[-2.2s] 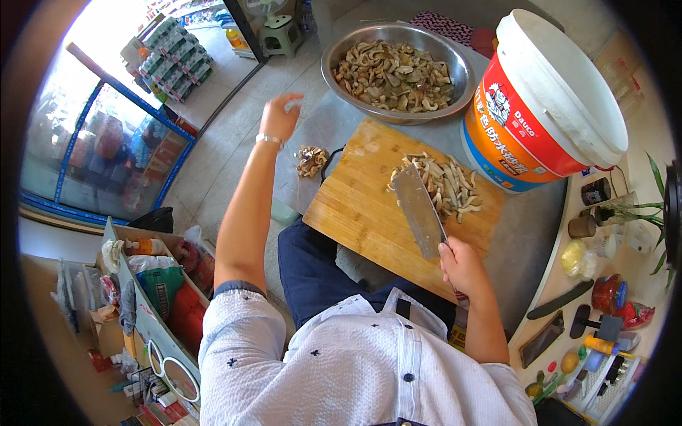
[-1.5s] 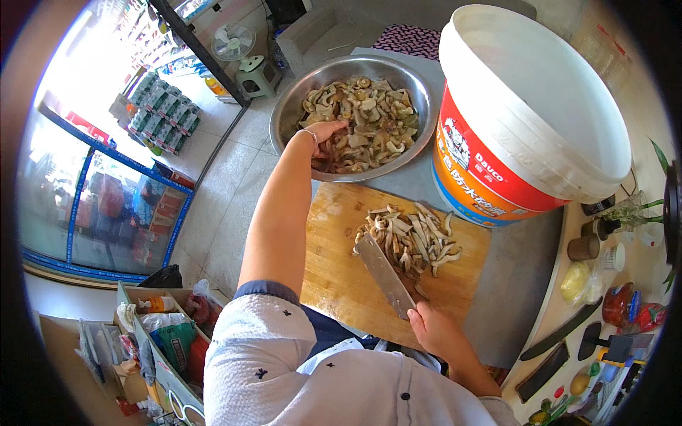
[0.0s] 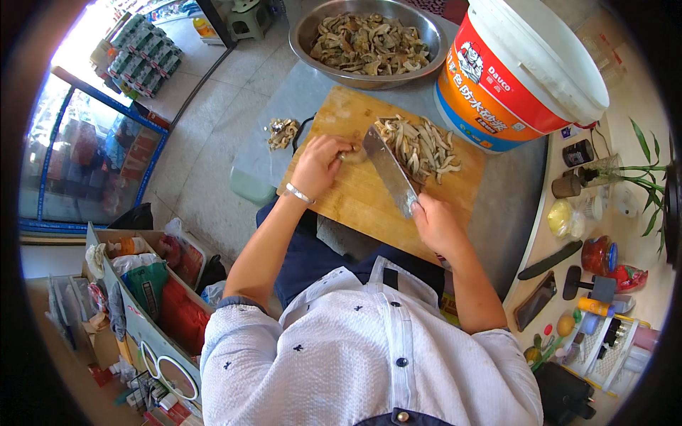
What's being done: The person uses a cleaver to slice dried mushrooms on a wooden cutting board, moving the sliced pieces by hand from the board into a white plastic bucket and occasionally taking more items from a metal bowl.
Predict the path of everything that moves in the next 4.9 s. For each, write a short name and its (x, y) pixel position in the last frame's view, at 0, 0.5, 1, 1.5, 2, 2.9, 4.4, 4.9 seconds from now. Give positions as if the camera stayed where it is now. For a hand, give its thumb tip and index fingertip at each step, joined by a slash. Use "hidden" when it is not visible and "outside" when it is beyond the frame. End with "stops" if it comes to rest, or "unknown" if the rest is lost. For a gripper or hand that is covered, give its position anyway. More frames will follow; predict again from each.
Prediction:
steel cleaver: (391, 170) (392, 170) (391, 169) (389, 170) (389, 175) (371, 187) (376, 185) (363, 185)
round brown mushroom cap: (353, 152) (354, 160) (342, 156) (349, 170) (351, 167) (340, 172) (351, 143) (351, 143)
left hand: (333, 154)/(347, 141) (350, 164)/(335, 144) (344, 166)/(338, 136) (328, 192)/(333, 179) (344, 167)/(342, 157) (338, 176)/(334, 170) (337, 187)/(337, 179) (344, 190)/(347, 186)
right hand: (413, 204)/(419, 211) (414, 206)/(420, 213) (415, 206)/(420, 214) (412, 206)/(419, 215) (419, 216)/(424, 234) (401, 226)/(411, 236) (411, 215)/(419, 218) (401, 218)/(411, 219)

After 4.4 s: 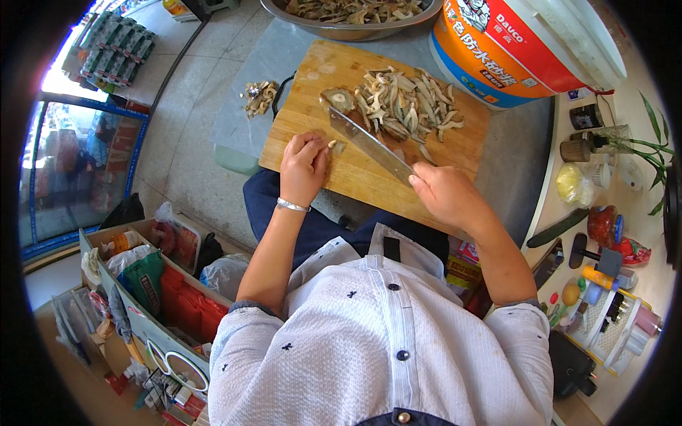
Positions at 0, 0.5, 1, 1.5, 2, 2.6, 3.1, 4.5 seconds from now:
steel cleaver: (371, 146) (355, 147) (353, 144) (353, 147) (354, 147) (377, 155) (391, 132) (360, 158)
round brown mushroom cap: (338, 100) (338, 100) (338, 100) (338, 100) (338, 100) (340, 95) (350, 140) hidden
left hand: (326, 151)/(326, 142) (335, 153)/(337, 148) (335, 153)/(335, 149) (335, 151)/(334, 149) (336, 154)/(334, 150) (325, 101)/(336, 88) (342, 158)/(344, 138) (345, 161)/(344, 147)
right hand: (413, 178)/(421, 182) (402, 183)/(413, 183) (399, 181)/(410, 183) (393, 177)/(403, 180) (393, 175)/(406, 179) (426, 190)/(436, 194) (425, 170)/(434, 181) (390, 199)/(398, 184)

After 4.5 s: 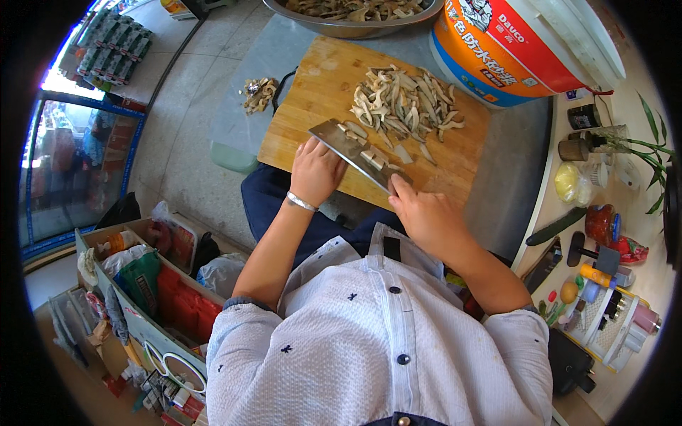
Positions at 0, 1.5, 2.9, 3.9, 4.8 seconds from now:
steel cleaver: (360, 155) (347, 156) (337, 152) (360, 147) (356, 132)
left hand: (345, 159)/(343, 145) (337, 159)/(340, 149) (329, 158)/(332, 152) (334, 156)/(337, 148) (339, 154)/(339, 149)
right hand: (390, 196)/(398, 182) (386, 199)/(389, 183) (382, 183)/(388, 185) (405, 187)/(412, 202) (392, 166)/(401, 181)

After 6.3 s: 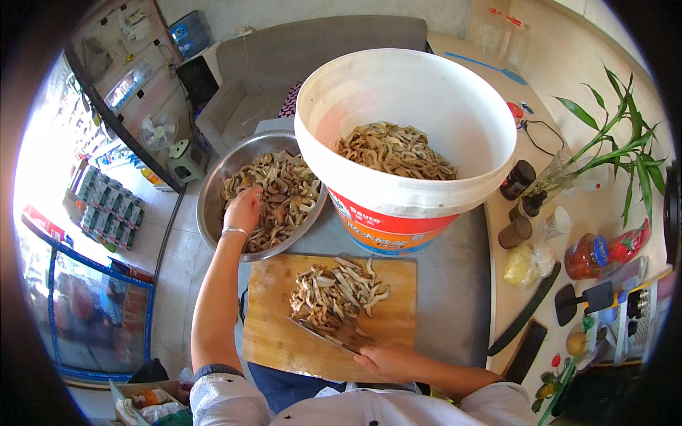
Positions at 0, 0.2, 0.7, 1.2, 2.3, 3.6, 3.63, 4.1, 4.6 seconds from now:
steel cleaver: (325, 335) (325, 336) (322, 337) (309, 332) (329, 323) (310, 336) (311, 335) (312, 335) (307, 322)
small dark mushroom piece: hidden hidden hidden hidden (280, 294) (308, 323) stops
left hand: (259, 204)/(262, 192) (287, 233)/(292, 224) (278, 214)/(279, 208) (289, 232)/(298, 227) (278, 296)/(277, 287) (307, 333)/(308, 327) stops
right hand: (355, 360)/(368, 361) (352, 360)/(363, 361) (355, 360)/(366, 359) (344, 346)/(349, 350) (359, 339)/(365, 349) (343, 358)/(354, 367) (344, 357)/(356, 367) (346, 358)/(359, 368) (334, 345)/(347, 351)

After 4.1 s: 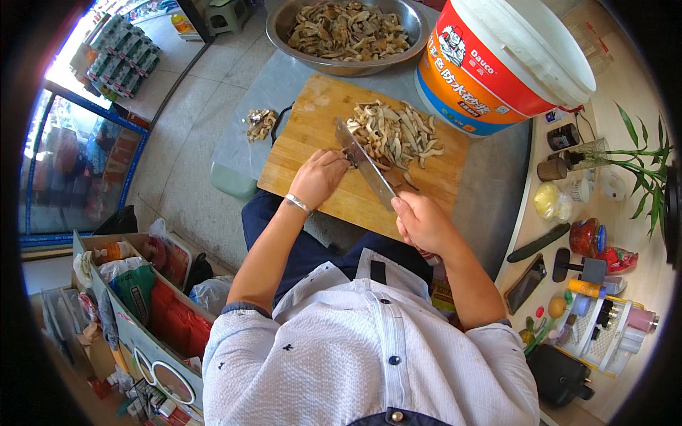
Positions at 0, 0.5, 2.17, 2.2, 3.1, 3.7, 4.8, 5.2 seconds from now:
steel cleaver: (365, 163) (360, 150) (362, 162) (362, 162) (362, 166) (357, 160) (346, 162) (357, 160)
right hand: (394, 200)/(401, 219) (383, 183)/(389, 199) (392, 204)/(401, 219) (392, 205)/(401, 219) (389, 204)/(399, 216) (389, 200)/(397, 214) (376, 197)/(383, 203) (388, 200)/(397, 215)

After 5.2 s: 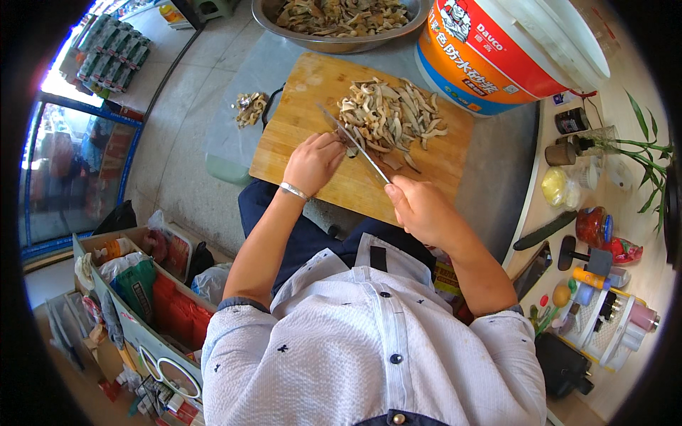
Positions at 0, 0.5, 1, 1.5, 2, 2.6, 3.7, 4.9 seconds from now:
steel cleaver: (354, 143) (355, 132) (361, 155) (377, 151) (374, 155) (378, 148) (375, 144) (350, 144)
large pale mushroom piece: hidden hidden hidden hidden hidden (312, 15) (325, 118) (322, 122)
left hand: (341, 154)/(341, 148) (341, 154)/(342, 148) (296, 113)/(295, 109) (308, 15)/(308, 12) (291, 21)/(297, 14) (298, 13)/(302, 15) (319, 133)/(313, 123) (318, 130)/(313, 122)
right hand: (388, 185)/(399, 202) (382, 171)/(389, 185) (399, 202)/(406, 214) (408, 196)/(414, 207) (407, 196)/(412, 209) (410, 187)/(415, 204) (408, 186)/(409, 207) (385, 171)/(388, 192)

